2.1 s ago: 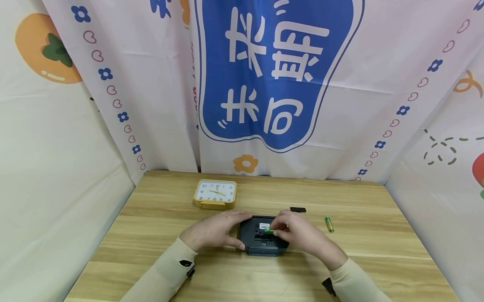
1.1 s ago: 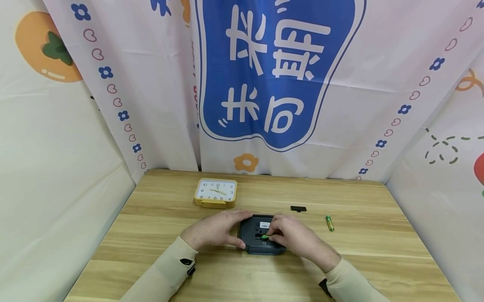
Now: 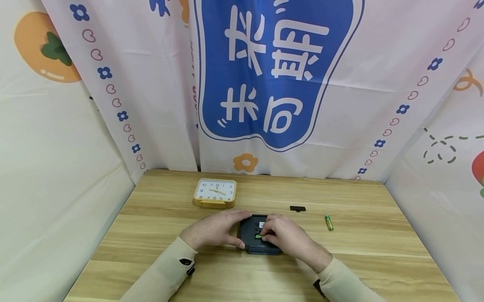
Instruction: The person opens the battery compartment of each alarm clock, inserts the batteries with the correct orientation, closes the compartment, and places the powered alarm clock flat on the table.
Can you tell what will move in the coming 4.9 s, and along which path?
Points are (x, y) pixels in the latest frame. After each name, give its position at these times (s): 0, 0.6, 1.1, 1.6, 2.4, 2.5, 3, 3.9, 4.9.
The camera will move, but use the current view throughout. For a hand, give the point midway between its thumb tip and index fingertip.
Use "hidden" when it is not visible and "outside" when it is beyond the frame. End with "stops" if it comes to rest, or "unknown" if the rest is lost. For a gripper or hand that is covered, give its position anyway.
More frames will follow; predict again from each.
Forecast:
right hand: (255, 238) (256, 238) (260, 234) (261, 234) (261, 232) (262, 228) (274, 212) (291, 203) (292, 212)

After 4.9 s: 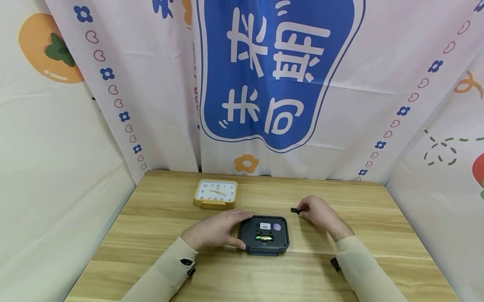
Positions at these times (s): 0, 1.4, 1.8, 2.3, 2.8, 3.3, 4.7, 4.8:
black battery cover: (296, 211) (296, 210) (295, 208) (290, 209) (284, 212) (278, 218) (264, 232) (263, 232)
right hand: (292, 213) (292, 210) (292, 210) (287, 212) (282, 214) (277, 220) (263, 233) (263, 234)

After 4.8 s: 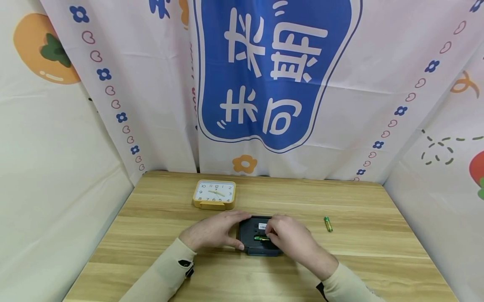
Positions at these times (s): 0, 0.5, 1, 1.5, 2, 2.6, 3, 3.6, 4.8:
right hand: (262, 235) (260, 238) (258, 238) (258, 240) (258, 242) (257, 241) (257, 241) (259, 231) (267, 213)

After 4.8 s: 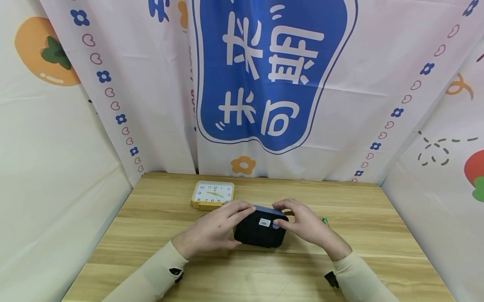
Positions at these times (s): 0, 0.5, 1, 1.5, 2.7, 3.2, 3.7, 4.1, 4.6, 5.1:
blue alarm clock: (261, 226) (261, 225) (263, 215) (263, 207) (255, 198) (252, 194) (254, 196) (256, 198) (258, 199) (265, 195)
left hand: (241, 226) (240, 225) (237, 210) (236, 206) (234, 205) (233, 205) (237, 208) (242, 211) stops
right hand: (266, 213) (267, 213) (271, 207) (272, 201) (274, 194) (272, 194) (270, 194) (266, 197) (268, 199) (275, 194)

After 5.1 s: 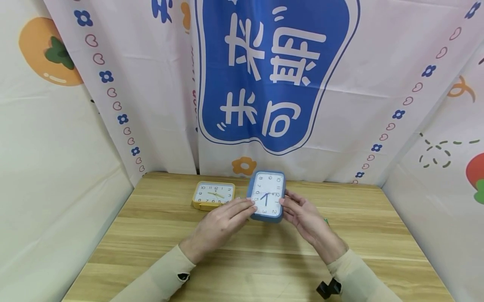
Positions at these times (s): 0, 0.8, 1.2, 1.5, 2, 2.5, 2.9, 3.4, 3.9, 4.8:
blue alarm clock: (266, 196) (274, 196) (279, 196) (283, 195) (291, 194) (301, 194) (306, 195) stops
left hand: (245, 215) (240, 210) (236, 206) (235, 205) (234, 206) (233, 206) (232, 206) (232, 206) (231, 204) (223, 192)
right hand: (276, 195) (279, 191) (282, 190) (284, 189) (290, 186) (297, 185) (301, 186) (302, 185) (301, 179) (283, 191)

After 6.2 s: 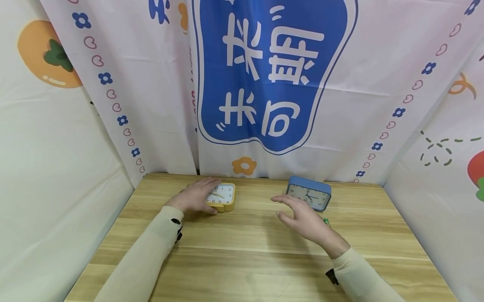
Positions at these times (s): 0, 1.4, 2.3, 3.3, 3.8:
yellow alarm clock: (215, 196) (223, 196) (240, 205) (253, 214) (255, 214)
left hand: (213, 196) (219, 197) (233, 205) (245, 212) (247, 213)

